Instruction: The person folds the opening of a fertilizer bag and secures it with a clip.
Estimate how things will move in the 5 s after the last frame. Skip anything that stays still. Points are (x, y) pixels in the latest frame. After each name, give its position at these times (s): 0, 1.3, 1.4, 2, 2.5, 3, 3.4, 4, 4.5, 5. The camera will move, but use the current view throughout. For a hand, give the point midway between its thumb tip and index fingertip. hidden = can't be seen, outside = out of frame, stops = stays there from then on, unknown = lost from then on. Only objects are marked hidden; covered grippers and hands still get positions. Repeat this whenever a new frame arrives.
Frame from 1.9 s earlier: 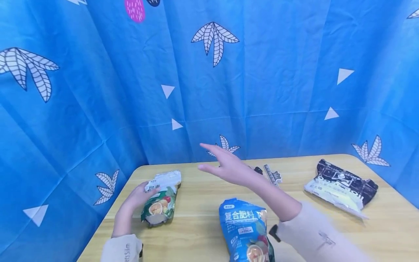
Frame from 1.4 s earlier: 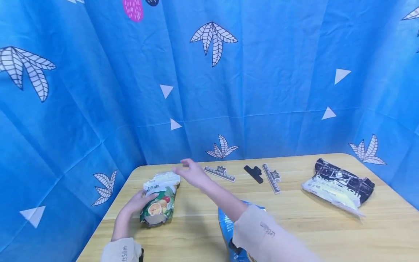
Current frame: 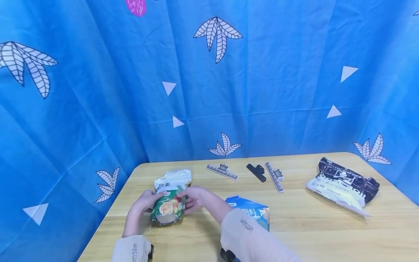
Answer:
green and white fertilizer bag: (170, 197) (178, 193) (178, 191) (184, 184) (183, 189) (185, 188) stops
left hand: (158, 196) (163, 190) (163, 189) (168, 182) (165, 178) (167, 177) (165, 173) (163, 169) stops
right hand: (177, 198) (186, 191) (186, 190) (192, 181) (189, 183) (191, 178) (192, 173) (191, 169) stops

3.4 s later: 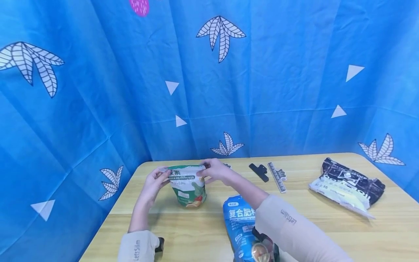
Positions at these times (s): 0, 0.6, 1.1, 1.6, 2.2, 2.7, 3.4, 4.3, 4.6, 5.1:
left hand: (168, 171) (165, 168) (166, 167) (166, 165) (165, 165) (164, 165) (180, 175) (183, 179) stops
right hand: (194, 171) (193, 168) (194, 167) (194, 167) (192, 160) (184, 167) (191, 174) stops

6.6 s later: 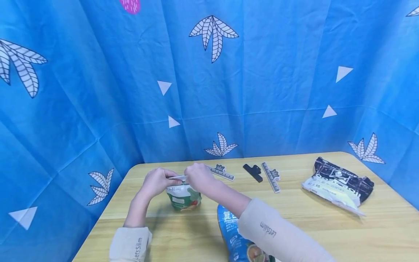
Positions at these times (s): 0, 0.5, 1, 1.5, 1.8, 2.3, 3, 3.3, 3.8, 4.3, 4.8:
left hand: (178, 181) (174, 182) (169, 180) (170, 180) (174, 178) (174, 177) (172, 178) (172, 182) (172, 184) (173, 183) (180, 184)

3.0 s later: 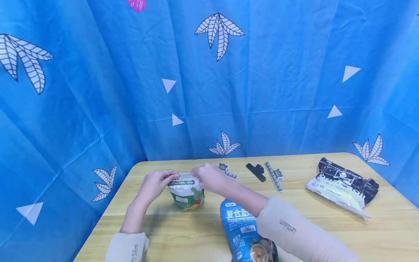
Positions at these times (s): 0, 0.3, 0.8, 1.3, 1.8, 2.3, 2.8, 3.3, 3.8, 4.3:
left hand: (175, 176) (176, 180) (175, 182) (177, 181) (183, 182) (183, 182) (178, 182) (174, 180) stops

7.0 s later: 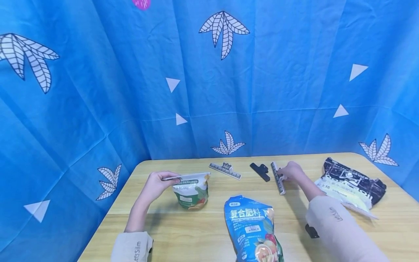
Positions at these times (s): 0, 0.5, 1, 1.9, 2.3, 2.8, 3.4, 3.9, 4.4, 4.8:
piano-key patterned bag clip: (278, 178) (280, 177) (267, 157) (207, 147) (198, 151) (190, 159) (179, 173) (182, 175) stops
right hand: (280, 175) (281, 173) (271, 153) (213, 144) (204, 149) (193, 156) (177, 171) (176, 173) (175, 176) (177, 177)

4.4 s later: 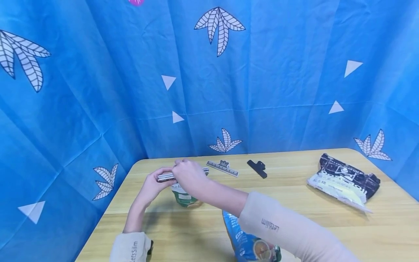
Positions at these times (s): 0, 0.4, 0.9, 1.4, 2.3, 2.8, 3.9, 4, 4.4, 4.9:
green and white fertilizer bag: (187, 190) (188, 191) (189, 190) (188, 190) (187, 185) (188, 184) (175, 208) (172, 208) (168, 209) (167, 209)
piano-key patterned bag clip: (182, 174) (182, 174) (183, 174) (183, 173) (183, 164) (183, 163) (181, 180) (179, 181) (175, 184) (174, 184)
left hand: (172, 176) (172, 177) (172, 176) (177, 186) (177, 178) (176, 177) (166, 194) (164, 195) (158, 199) (157, 196)
right hand: (172, 174) (174, 175) (199, 164) (199, 171) (197, 168) (194, 171) (185, 197) (183, 197) (178, 200) (182, 197)

